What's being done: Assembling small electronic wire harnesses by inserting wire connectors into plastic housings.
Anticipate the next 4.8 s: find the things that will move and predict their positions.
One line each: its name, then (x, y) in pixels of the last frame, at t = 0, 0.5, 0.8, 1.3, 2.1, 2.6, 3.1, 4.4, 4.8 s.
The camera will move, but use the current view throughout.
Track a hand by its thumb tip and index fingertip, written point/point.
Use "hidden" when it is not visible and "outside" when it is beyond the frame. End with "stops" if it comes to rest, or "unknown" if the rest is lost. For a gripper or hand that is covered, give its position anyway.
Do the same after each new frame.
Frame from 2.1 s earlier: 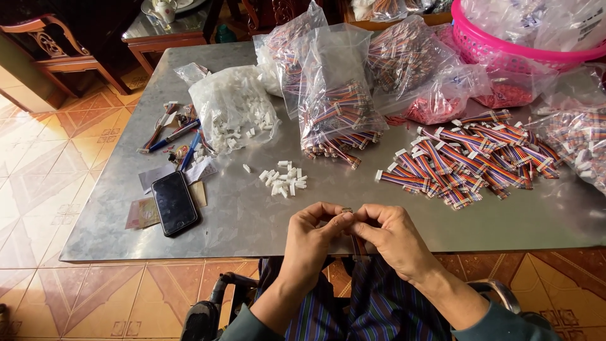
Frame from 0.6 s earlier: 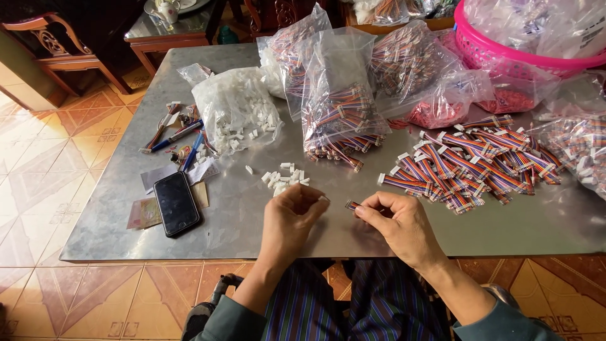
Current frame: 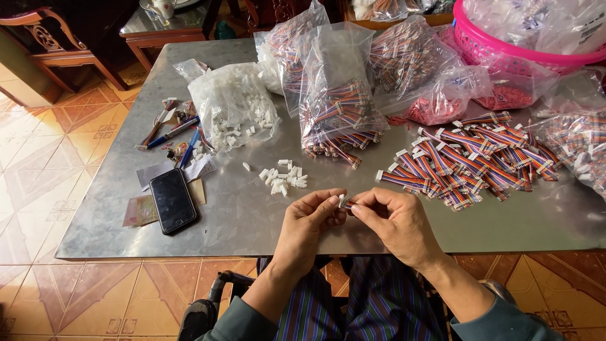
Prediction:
striped ribbon cable: (363, 207) (364, 209) (365, 214) (365, 216) (361, 212) (362, 214) (361, 213) (359, 214) (407, 182)
white plastic connector housing: (341, 201) (344, 203) (347, 209) (349, 213) (346, 209) (347, 210) (346, 209) hidden (390, 172)
left hand: (338, 198)/(344, 192) (341, 201)/(346, 196) (345, 203)/(350, 199) (345, 215)/(348, 204) (341, 212)/(345, 201) (342, 213)/(349, 202) (341, 212)/(347, 200) (341, 200)/(340, 218) (332, 189)/(332, 185)
right hand: (351, 207)/(353, 216) (353, 206)/(356, 219) (355, 212)/(361, 228) (359, 218)/(361, 226) (355, 208)/(352, 214) (350, 212)/(352, 219) (353, 215)/(354, 222) (345, 211)/(345, 224) (397, 178)/(398, 182)

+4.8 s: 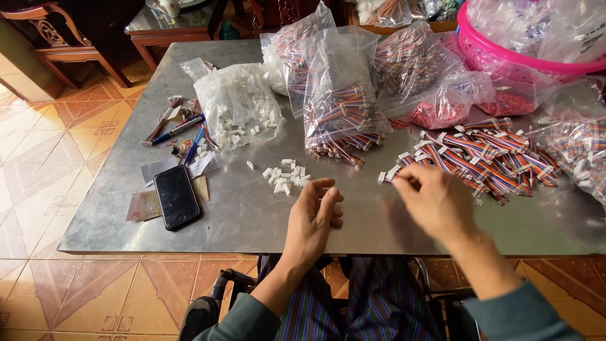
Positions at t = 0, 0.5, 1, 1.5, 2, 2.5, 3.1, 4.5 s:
striped ribbon cable: (409, 183) (416, 189) (423, 195) stops
striped ribbon cable: (348, 157) (343, 157) (351, 184) (358, 200) (368, 227) (363, 214) (363, 221) (368, 242)
left hand: (335, 189)/(334, 185) (339, 200)/(335, 189) (345, 206)/(345, 204) (353, 225)/(339, 216) (360, 225)/(351, 211) (358, 229)/(359, 235) (361, 240)/(358, 252) (360, 219)/(355, 221)
right hand: (398, 179)/(400, 183) (349, 180)/(349, 170) (347, 206)/(347, 208) (347, 218)/(348, 224) (355, 219)/(357, 226) (353, 222)/(356, 225) (354, 217)/(351, 215) (352, 228)/(359, 241)

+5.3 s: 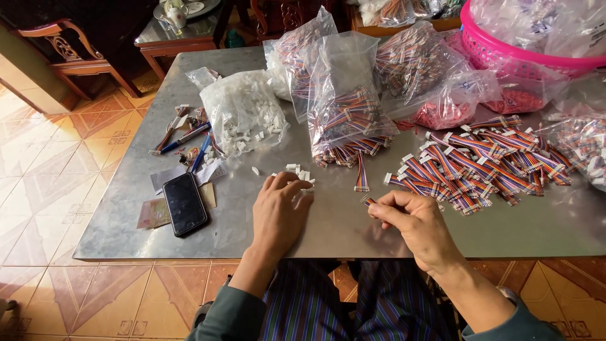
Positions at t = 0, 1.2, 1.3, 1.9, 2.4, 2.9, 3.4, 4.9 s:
striped ribbon cable: (382, 209) (374, 215) (374, 215) (374, 217) (375, 222) stops
white plastic connector housing: hidden (350, 207) (351, 207) (354, 211) (359, 216) (357, 216) (357, 218) hidden
left hand: (309, 197)/(309, 188) (349, 205)/(351, 204) (349, 205)/(351, 203) (351, 208)/(354, 205) (357, 215)/(357, 208) (355, 222)/(357, 211) (355, 220)/(358, 211) (354, 211)/(353, 226)
right hand: (369, 207)/(370, 216) (362, 216)/(364, 224) (362, 216)/(363, 223) (364, 218)/(366, 226) (365, 223)/(370, 235) (370, 218)/(364, 228) (363, 220)/(365, 229) (359, 219)/(359, 231)

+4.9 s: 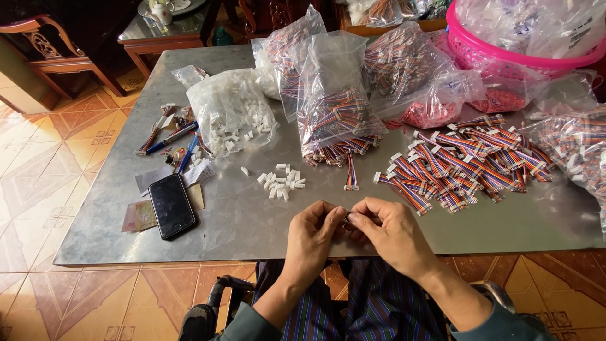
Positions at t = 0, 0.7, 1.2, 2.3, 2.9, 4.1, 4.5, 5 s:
striped ribbon cable: (360, 220) (362, 219) (377, 210) (405, 179) stops
striped ribbon cable: (350, 172) (350, 172) (350, 172) (338, 196) (353, 212) (355, 245) (350, 228) (360, 209)
white plastic connector housing: hidden hidden (363, 200) (390, 169) hidden hidden hidden hidden
left hand: (343, 209)/(343, 224) (343, 206)/(341, 225) (358, 198)/(354, 205) (336, 214)/(325, 202) (354, 229)/(341, 206) (348, 221)/(342, 226) (340, 214)/(336, 214) (301, 191)/(296, 186)
right hand: (348, 217)/(348, 228) (348, 218)/(350, 231) (362, 207)/(363, 220) (397, 179)/(397, 174) (348, 216)/(351, 216) (338, 230)/(342, 243) (342, 218)/(337, 222) (348, 208)/(348, 217)

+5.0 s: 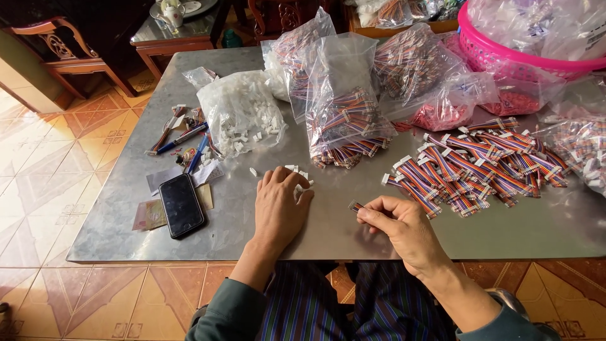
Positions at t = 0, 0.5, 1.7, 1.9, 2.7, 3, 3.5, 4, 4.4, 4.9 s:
left hand: (309, 194)/(304, 188) (341, 205)/(336, 205) (351, 204)/(353, 203) (353, 206)/(355, 205) (357, 219)/(356, 208) stops
right hand: (356, 211)/(356, 220) (363, 210)/(364, 218) (364, 213)/(367, 221) (364, 214)/(368, 227) (368, 222)/(368, 233) (372, 220)/(373, 230) (361, 222)/(361, 231) (361, 218)/(365, 228) (358, 223)/(364, 231) (357, 222)/(361, 231)

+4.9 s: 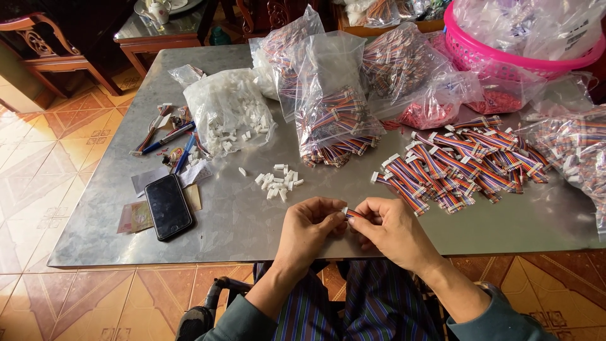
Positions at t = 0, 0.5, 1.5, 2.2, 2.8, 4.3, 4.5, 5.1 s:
striped ribbon cable: (360, 218) (359, 216) (362, 215) (382, 213) (376, 207) (408, 176) (403, 178) (403, 178)
striped ribbon cable: hidden hidden hidden (330, 156) (328, 183) (340, 197) (360, 210) (352, 197)
white plastic connector housing: (345, 210) hidden hidden (366, 192) (359, 192) (389, 164) stops
left hand: (345, 215)/(345, 207) (342, 201)/(347, 207) (348, 202)/(345, 218) (333, 163)/(330, 162) (320, 195)/(319, 191) (338, 213)/(330, 210) (353, 223)/(344, 221) (347, 217)/(350, 223)
right hand: (346, 220)/(350, 229) (346, 214)/(345, 220) (351, 214)/(351, 226) (367, 201)/(364, 207) (364, 202)/(363, 205) (393, 179)/(401, 162) (353, 208)/(352, 209) (345, 219)/(341, 218)

